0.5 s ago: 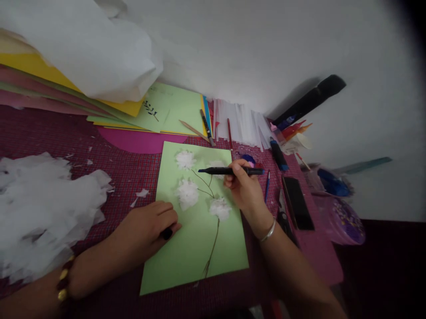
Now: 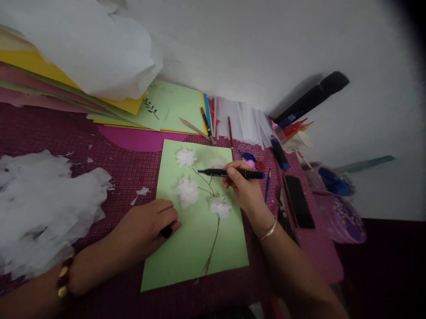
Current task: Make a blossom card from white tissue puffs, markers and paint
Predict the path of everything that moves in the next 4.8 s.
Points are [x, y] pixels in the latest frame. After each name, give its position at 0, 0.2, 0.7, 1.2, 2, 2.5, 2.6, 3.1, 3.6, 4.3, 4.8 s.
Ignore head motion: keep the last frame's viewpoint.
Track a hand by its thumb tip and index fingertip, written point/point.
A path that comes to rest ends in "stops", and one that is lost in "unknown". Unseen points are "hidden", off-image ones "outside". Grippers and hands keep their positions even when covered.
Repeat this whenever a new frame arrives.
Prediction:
black marker with blue end: [232, 174] [234, 173] [229, 173] [224, 177] [224, 179] [286, 157] [284, 161] [274, 160] stops
black marker cap: [166, 232] [165, 232] [166, 231] [166, 232] [165, 233] [161, 231] [161, 230] [158, 229] [158, 229] [154, 225] [153, 226]
left hand: [176, 221]/[169, 230] [176, 220]/[169, 231] [176, 221]/[169, 230] [177, 220]/[170, 229] [177, 221]/[170, 229] [166, 223]/[171, 229] stops
right hand: [226, 169]/[226, 170] [229, 165]/[226, 169] [220, 174]/[222, 170] [218, 179]/[215, 174] [218, 182]/[215, 178] [278, 152]/[281, 154] [277, 156]/[280, 157] [271, 158]/[271, 158] [265, 158]/[265, 158] [263, 157]/[262, 157] [268, 151]/[267, 156]

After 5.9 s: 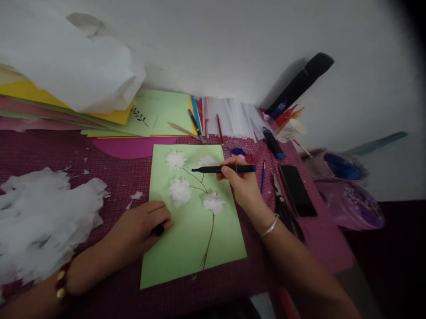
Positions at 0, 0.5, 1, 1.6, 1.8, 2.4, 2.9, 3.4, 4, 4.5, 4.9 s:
black marker with blue end: [224, 169] [215, 167] [214, 166] [223, 164] [222, 170] [221, 169] [221, 171] [226, 171] [227, 172] [227, 172] [229, 169]
right hand: [222, 167]/[223, 166] [211, 166]/[212, 164] [210, 167]/[211, 165] [221, 162]/[222, 162] [219, 167]/[220, 167] [218, 167]/[219, 167] [218, 169]/[219, 169] [223, 170]/[224, 168] [224, 171]/[225, 170] [224, 172]/[224, 170] [227, 167]/[228, 166]

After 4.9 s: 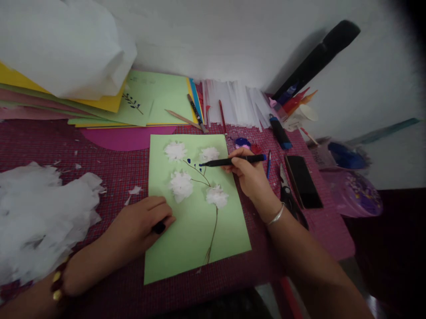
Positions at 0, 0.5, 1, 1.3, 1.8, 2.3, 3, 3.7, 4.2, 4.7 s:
black marker with blue end: [233, 161] [233, 160] [219, 161] [214, 161] [211, 163] [212, 163] [222, 159] [213, 163] stops
right hand: [231, 158]/[232, 158] [232, 155]/[232, 155] [212, 163]/[216, 160] [209, 163]/[213, 160] [206, 164]/[210, 161] [207, 166]/[210, 162] [226, 151]/[221, 155] [211, 163]/[215, 161] [213, 154]/[216, 158] [214, 153]/[217, 157]

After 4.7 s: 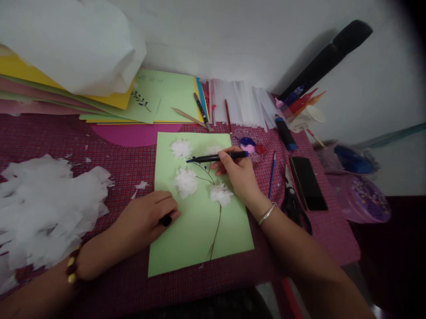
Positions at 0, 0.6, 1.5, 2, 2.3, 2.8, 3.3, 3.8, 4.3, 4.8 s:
black marker with blue end: [218, 158] [227, 160] [224, 162] [228, 159] [224, 161] [231, 158] [229, 159] [228, 162] stops
right hand: [220, 151]/[222, 155] [228, 156]/[226, 157] [223, 155]/[224, 159] [229, 153]/[228, 157] [224, 155]/[224, 159] [235, 151]/[233, 156] [242, 149]/[231, 154] [229, 163]/[231, 158] stops

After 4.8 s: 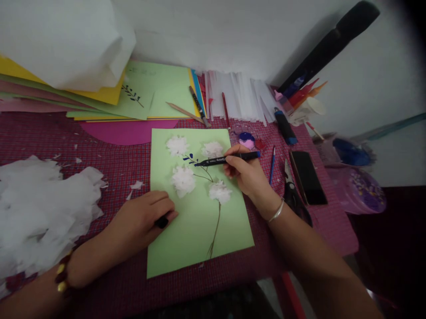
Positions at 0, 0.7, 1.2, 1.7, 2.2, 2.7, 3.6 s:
black marker with blue end: [228, 159] [230, 160] [244, 157] [236, 169] [241, 170] [252, 159] [247, 163]
black marker cap: [161, 222] [161, 222] [160, 222] [161, 223] [159, 223] [159, 222] [115, 192]
left hand: [171, 211]/[167, 220] [173, 212]/[168, 220] [170, 212]/[169, 218] [171, 212]/[169, 219] [167, 214]/[168, 220] [171, 211]/[168, 220] [144, 183]/[143, 206]
right hand: [225, 158]/[228, 156] [227, 157]/[232, 157] [247, 153]/[249, 153] [232, 166]/[235, 167] [236, 168]/[240, 168] [259, 155]/[261, 157] [249, 158]/[251, 159]

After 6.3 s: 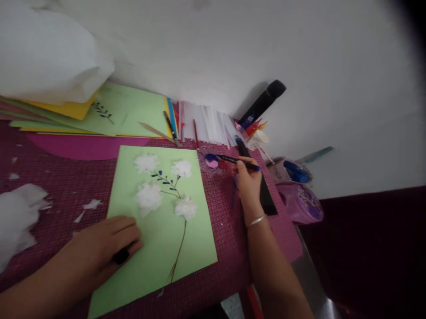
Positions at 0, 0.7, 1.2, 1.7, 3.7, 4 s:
black marker with blue end: [237, 162] [205, 179] [206, 178] [204, 179] [228, 165] [220, 172]
right hand: [238, 162]/[239, 160] [207, 176]/[210, 177] [207, 176]/[210, 177] [204, 176]/[207, 178] [226, 163]/[228, 160] [224, 170]/[223, 169]

